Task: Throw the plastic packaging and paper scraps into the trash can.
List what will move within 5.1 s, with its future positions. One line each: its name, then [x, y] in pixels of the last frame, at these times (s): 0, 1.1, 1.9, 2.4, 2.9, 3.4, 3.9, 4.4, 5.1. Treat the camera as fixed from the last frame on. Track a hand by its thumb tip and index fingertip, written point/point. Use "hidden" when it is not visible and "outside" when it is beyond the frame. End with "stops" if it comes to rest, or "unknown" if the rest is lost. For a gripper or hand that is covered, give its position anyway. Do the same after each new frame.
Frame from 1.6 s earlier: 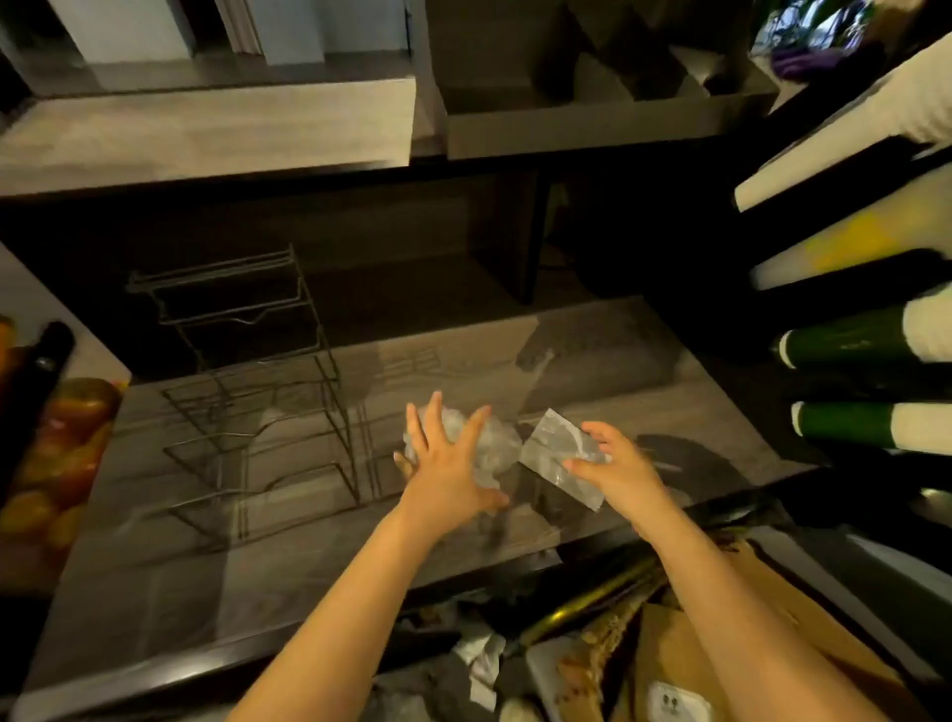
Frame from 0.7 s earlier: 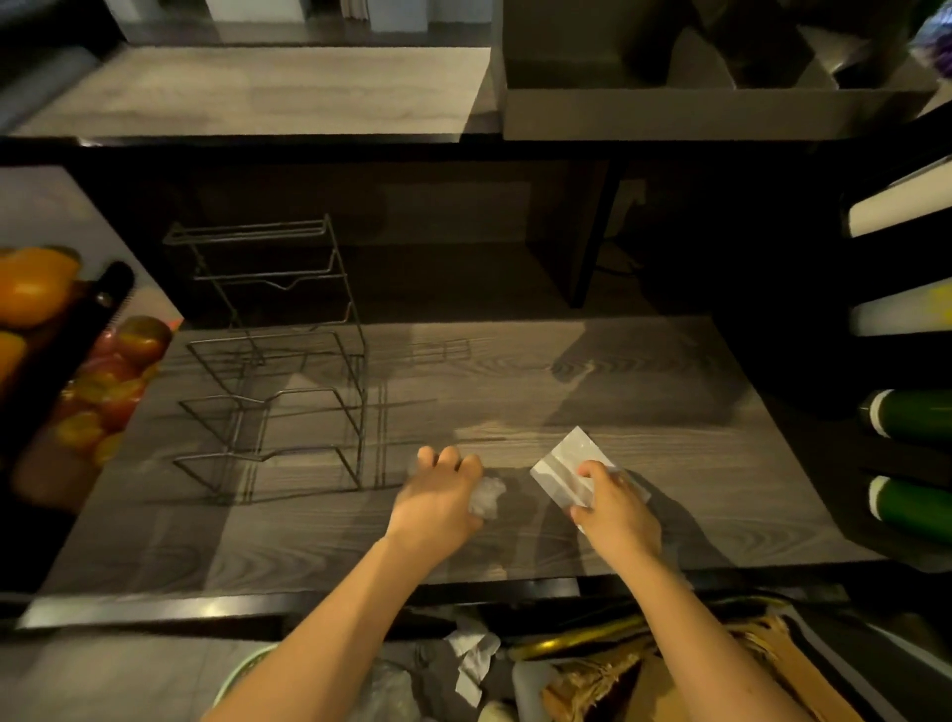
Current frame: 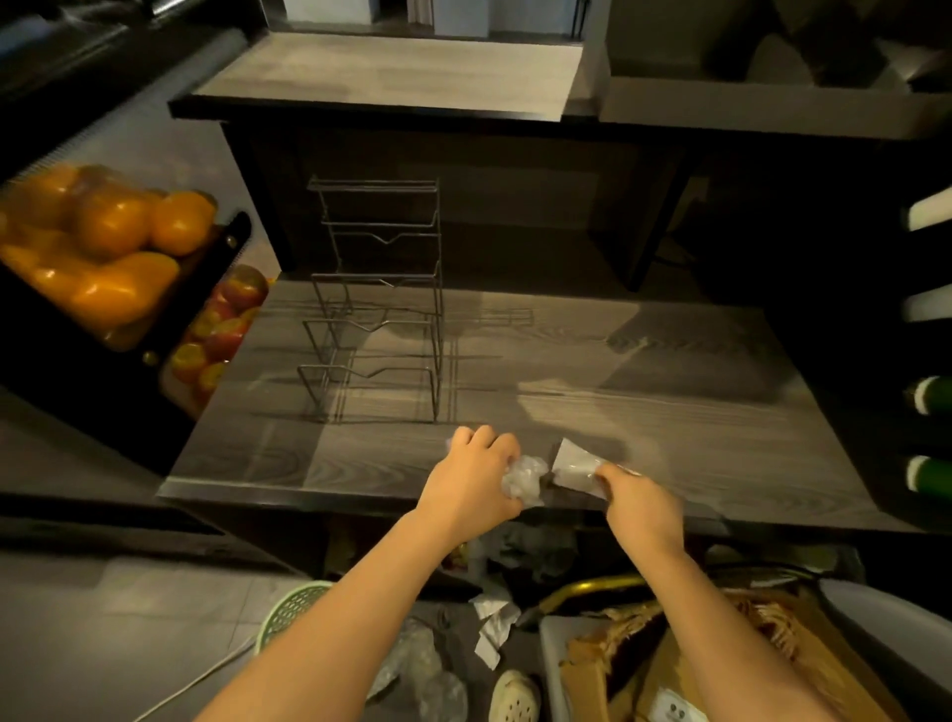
crumpled clear plastic wrap: [518, 476] [174, 653] [283, 652] [305, 625] [323, 652] [323, 652] [323, 652] [323, 652] hidden
flat white wrapper: [579, 469] [299, 605] [322, 635] [330, 632] [330, 632] [330, 632] [330, 632] [330, 632] hidden
clear plastic bag: [421, 673] [421, 673] [421, 673] [421, 673] [421, 673] [411, 663] [415, 666] [411, 669] [326, 626]
left hand: [519, 493]/[513, 452] [154, 666]/[139, 616] [273, 676]/[251, 649] [300, 654]/[272, 625] [358, 663]/[372, 653] [388, 689]/[393, 673] [404, 693]/[384, 627] [397, 665]/[397, 652] [318, 632]/[304, 617]
right hand: [619, 486]/[599, 471] [321, 594]/[303, 586] [333, 641]/[325, 635] [345, 629]/[340, 610] [393, 642]/[382, 643] [407, 679]/[418, 646] [420, 650]/[421, 645] [408, 652]/[398, 650] [469, 616]/[470, 598]

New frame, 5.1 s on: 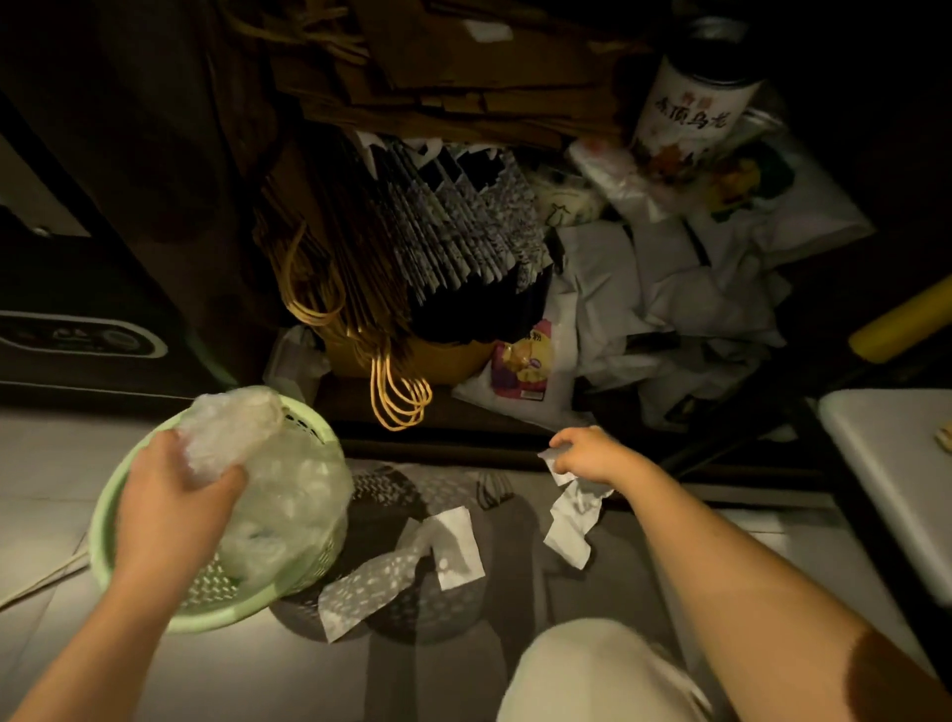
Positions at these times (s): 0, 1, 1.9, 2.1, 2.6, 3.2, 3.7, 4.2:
clear plastic bag: [268, 469] [212, 474] [233, 486] stops
crumpled white paper scrap: [562, 462] [576, 479] [251, 482] [235, 489] [210, 553] stops
crumpled white paper scrap: [573, 524] [573, 524] [573, 524] [573, 524] [573, 524] [573, 524] [561, 500] [483, 494]
long white paper strip: [405, 563] [405, 563] [405, 563] [405, 563] [405, 563] [405, 563] [440, 563] [459, 510]
left hand: [244, 465]/[211, 435] [338, 469]/[302, 405] [220, 497]/[227, 454] [218, 507]/[209, 451] [441, 521]/[457, 483] [415, 570]/[473, 535] [454, 545]/[454, 529] [444, 481]/[460, 465]
right hand: [554, 465]/[548, 441] [560, 469]/[571, 456] [278, 511]/[239, 491] [328, 490]/[299, 472] [532, 494]/[516, 477] [561, 555]/[536, 513] [551, 558]/[551, 535] [503, 477]/[494, 451]

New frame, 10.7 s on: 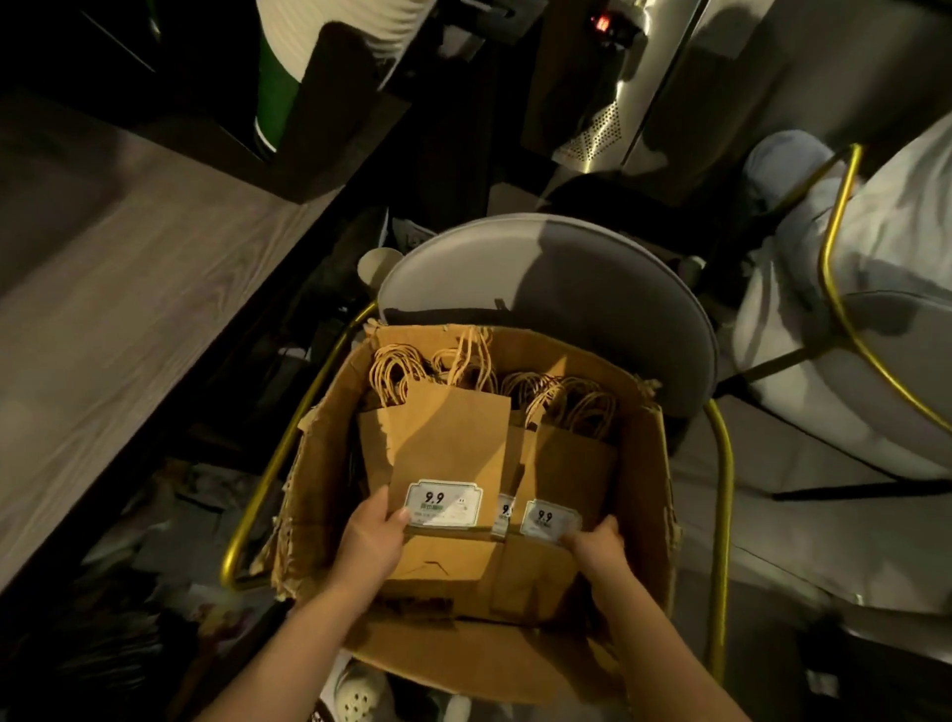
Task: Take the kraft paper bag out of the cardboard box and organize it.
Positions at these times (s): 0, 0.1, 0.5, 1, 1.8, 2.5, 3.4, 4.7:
kraft paper bag with label: [446, 484] [447, 485] [430, 494] [423, 503] [423, 504] [426, 500] hidden hidden
kraft paper bag with label: [553, 518] [554, 516] [550, 520] [527, 514] [549, 514] [564, 502] [420, 511] [395, 508]
kraft paper bag with label: hidden hidden hidden hidden hidden hidden [534, 516] [471, 509]
left hand: [404, 502]/[410, 487] [406, 500]/[412, 488] [389, 507]/[398, 491] [383, 517]/[386, 496] [385, 509]/[389, 487] [392, 499]/[405, 486] [408, 527]/[393, 479] [402, 501]/[402, 476]
right hand: [558, 534]/[602, 514] [548, 536]/[608, 516] [539, 555]/[602, 530] [534, 561]/[588, 535] [576, 546]/[579, 534] [603, 526]/[602, 520] [538, 539]/[570, 509] [505, 522]/[517, 497]

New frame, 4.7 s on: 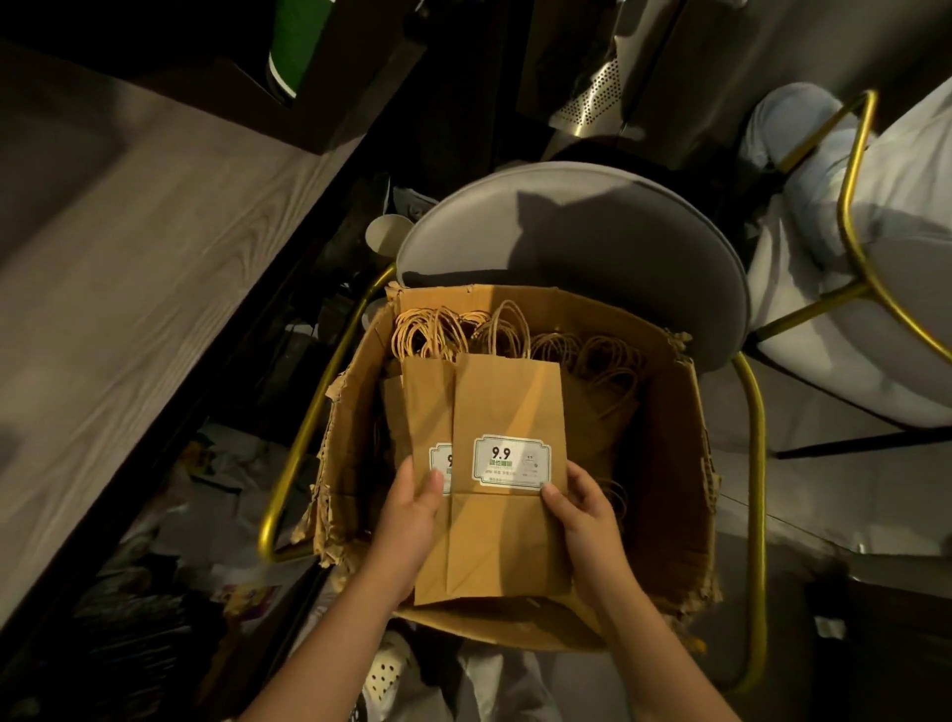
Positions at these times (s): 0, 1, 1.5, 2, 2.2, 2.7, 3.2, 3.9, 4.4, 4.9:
kraft paper bag with label: [509, 470] [415, 471] [421, 469] [397, 463] hidden hidden hidden hidden hidden hidden
kraft paper bag with label: hidden [482, 465] [563, 422] [475, 453] [449, 459] [408, 470] [400, 472] [407, 474] [398, 471] hidden
kraft paper bag with label: hidden hidden hidden hidden hidden hidden [471, 458] [562, 441] [486, 460] [459, 467]
left hand: [440, 465]/[436, 441] [400, 477]/[369, 443] [404, 476]/[380, 444] [424, 469]/[408, 443] [446, 466]/[405, 443] [396, 488]/[365, 441] [388, 492]/[359, 443] [397, 497]/[372, 448] [410, 477]/[379, 439] [468, 481]/[399, 441]
right hand: [544, 482]/[553, 457] [497, 508]/[518, 487] [613, 466]/[617, 443] [513, 503]/[530, 473] [495, 524]/[511, 481] [498, 498]/[495, 480] [480, 497]/[485, 480] [605, 473]/[623, 443] [528, 483]/[534, 458] [499, 498]/[512, 463]

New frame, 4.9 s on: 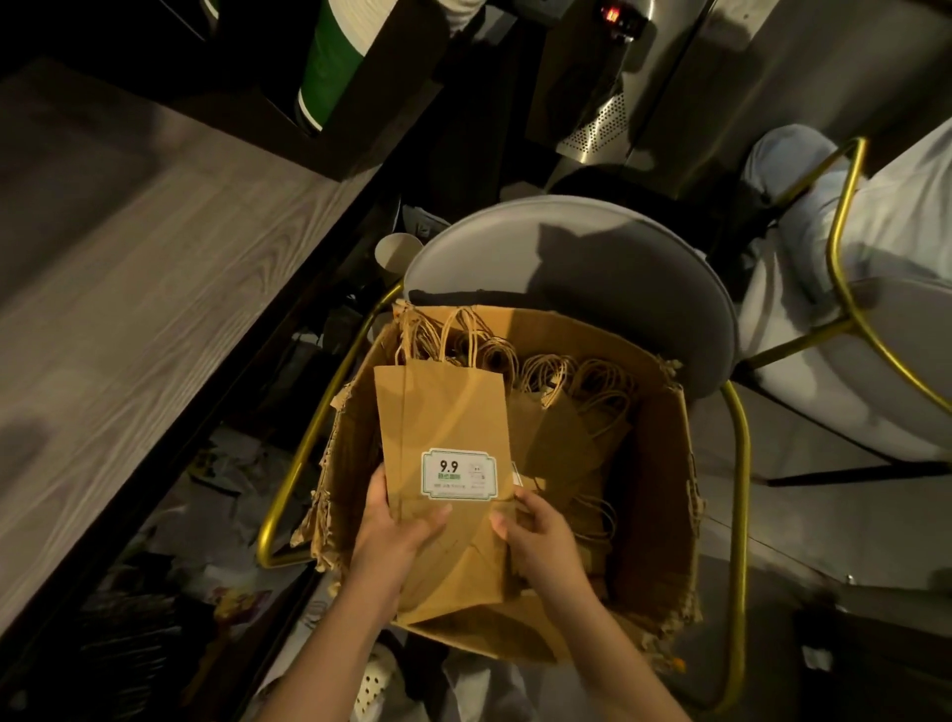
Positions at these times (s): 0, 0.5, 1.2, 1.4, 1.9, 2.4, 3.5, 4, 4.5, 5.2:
kraft paper bag with label: [455, 479] [424, 485] [424, 485] [429, 483] [422, 484] hidden hidden hidden hidden hidden
kraft paper bag with label: [492, 481] [492, 481] [524, 486] [561, 475] [511, 488] [455, 497] [432, 494] [429, 498] [417, 500] [407, 500]
kraft paper bag with label: hidden hidden hidden hidden hidden hidden [502, 455] [502, 455] [497, 459] [519, 475]
left hand: [463, 493]/[399, 452] [413, 510]/[377, 460] [417, 508]/[377, 461] [423, 503]/[384, 455] [438, 498]/[401, 458] [455, 514]/[412, 467] [430, 516]/[389, 470] [426, 515]/[384, 469] [422, 516]/[378, 471] [416, 518]/[373, 470]
right hand: [491, 511]/[506, 478] [546, 491]/[564, 484] [564, 488]/[570, 474] [603, 481]/[597, 469] [553, 488]/[544, 483] [523, 504]/[528, 485] [491, 518]/[490, 527] [490, 501]/[506, 489] [481, 482]/[502, 466] [559, 450]/[572, 436]

